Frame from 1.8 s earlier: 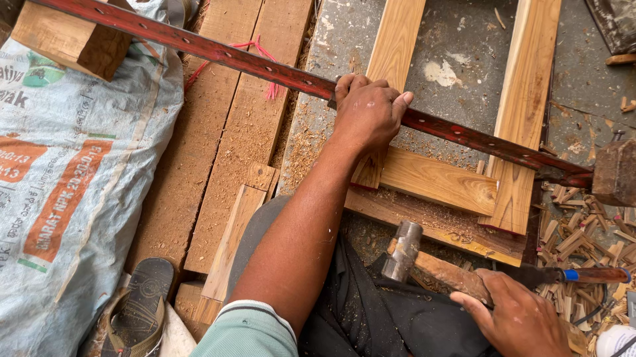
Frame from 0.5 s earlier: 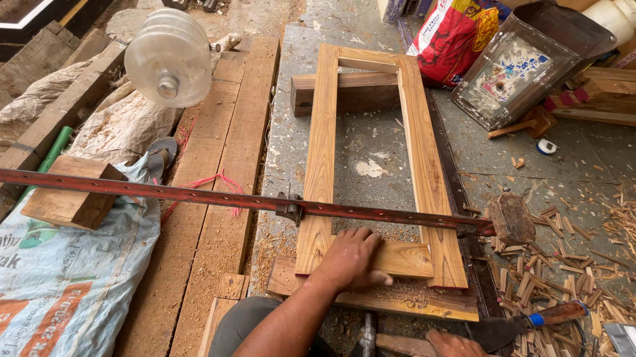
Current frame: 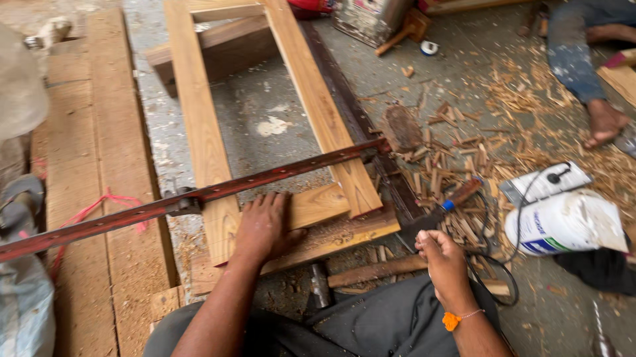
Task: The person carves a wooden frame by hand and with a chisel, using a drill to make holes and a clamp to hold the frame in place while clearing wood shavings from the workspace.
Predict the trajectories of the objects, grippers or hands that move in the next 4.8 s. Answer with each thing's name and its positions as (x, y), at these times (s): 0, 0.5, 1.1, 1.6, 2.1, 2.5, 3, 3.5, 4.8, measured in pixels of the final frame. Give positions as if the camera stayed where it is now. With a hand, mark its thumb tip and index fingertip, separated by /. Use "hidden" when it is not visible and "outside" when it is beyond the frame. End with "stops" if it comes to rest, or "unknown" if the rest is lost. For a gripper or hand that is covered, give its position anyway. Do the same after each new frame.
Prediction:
teal electric drill: (605, 347) (605, 347) outside (522, 340) (408, 290) (259, 224) (120, 237) (131, 224) (88, 224)
left hand: (303, 233)/(283, 193) (303, 230)/(275, 190) (297, 225)/(276, 183) (180, 185)/(176, 182) (176, 182)/(181, 192) (215, 231)/(206, 141) (204, 232)/(196, 160) (196, 232)/(196, 157) (177, 184)/(198, 167)
right hand: (423, 233)/(418, 235) (505, 262)/(497, 258) (509, 341)/(524, 350) (440, 278)/(454, 271) (410, 261)/(419, 240) (331, 228)/(331, 194) (256, 203)/(250, 160) (269, 191)/(261, 136) (241, 198)/(236, 164)

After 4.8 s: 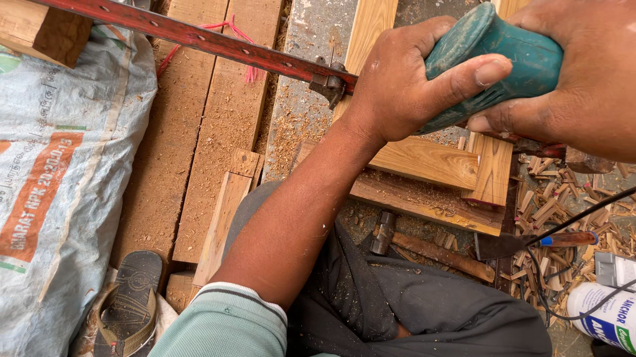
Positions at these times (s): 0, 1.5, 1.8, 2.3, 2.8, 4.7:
teal electric drill: (492, 67) (461, 72) (460, 70) (451, 68) (450, 68) (478, 82)
left hand: (509, 72)/(474, 63) (465, 76)/(446, 63) (459, 72)/(441, 65) (451, 71)/(440, 55) (449, 71)/(438, 57) (471, 74)/(465, 40)
right hand: (479, 128)/(499, 82) (463, 124)/(493, 54) (462, 122)/(487, 58) (454, 122)/(478, 58) (447, 123)/(471, 55) (471, 120)/(476, 70)

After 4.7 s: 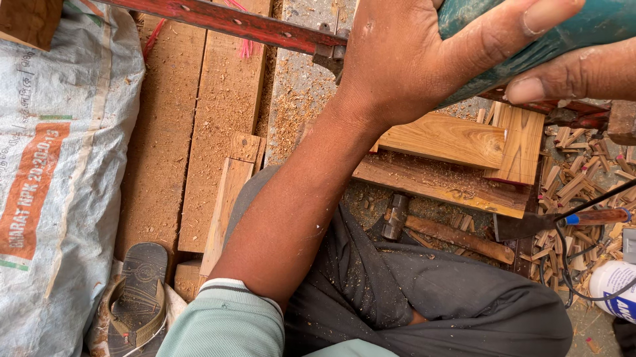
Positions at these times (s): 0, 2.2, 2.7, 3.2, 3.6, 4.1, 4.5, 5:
teal electric drill: (527, 45) hidden (488, 97) (497, 76) (599, 64) outside outside outside
right hand: (511, 92)/(522, 30) (413, 123)/(420, 65) (495, 148)/(496, 102) (507, 132)/(519, 41) (557, 146)/(584, 45) outside outside outside

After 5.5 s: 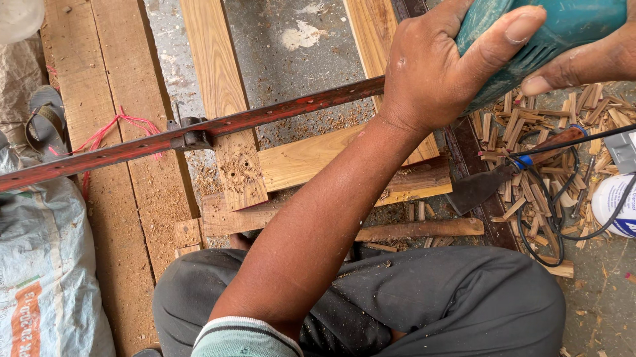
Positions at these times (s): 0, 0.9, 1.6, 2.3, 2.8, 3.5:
teal electric drill: (532, 45) (514, 55) (547, 45) (568, 50) (557, 55) (534, 60)
left hand: (522, 33)/(503, 5) (498, 46)/(486, 28) outside/(525, 3) (582, 27)/(556, 11) (571, 28)/(550, 15) (541, 38)/(524, 26)
right hand: (532, 92)/(518, 55) (507, 106)/(511, 55) (514, 120)/(515, 73) (534, 101)/(524, 67) (544, 98)/(526, 72) (543, 104)/(531, 82)

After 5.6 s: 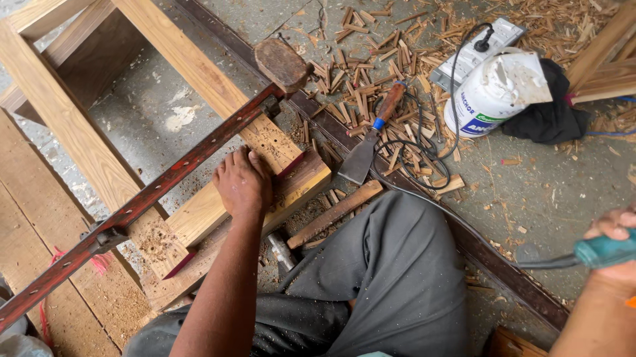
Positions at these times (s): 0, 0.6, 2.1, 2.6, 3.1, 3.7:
teal electric drill: hidden (596, 253) (560, 238) stops
small wooden peg: hidden hidden hidden (424, 157) (428, 162) (357, 197)
left hand: (252, 152)/(243, 148) (255, 187)/(243, 169) unknown

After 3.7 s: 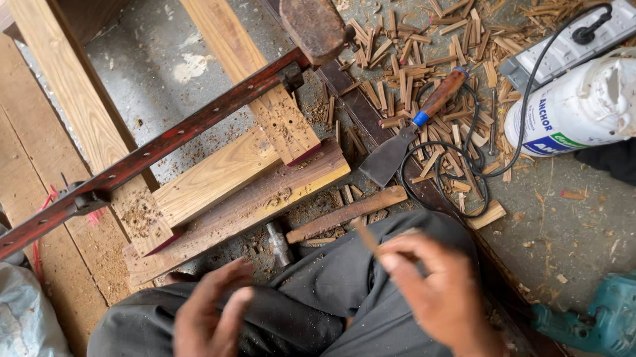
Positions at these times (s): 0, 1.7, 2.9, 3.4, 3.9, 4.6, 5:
wide chisel with blue collar: (415, 124) hidden (247, 236) (245, 231) (224, 240) (225, 248) (227, 240)
small wooden peg: (367, 237) (227, 215) (248, 223) (245, 223) (247, 221) (244, 225) (235, 223)
left hand: (242, 296)/(235, 268) (231, 225)/(230, 216) (249, 234)/(243, 227) (244, 236)/(237, 221) (250, 237)/(245, 224) (246, 242)/(238, 226) (239, 238)/(233, 226)

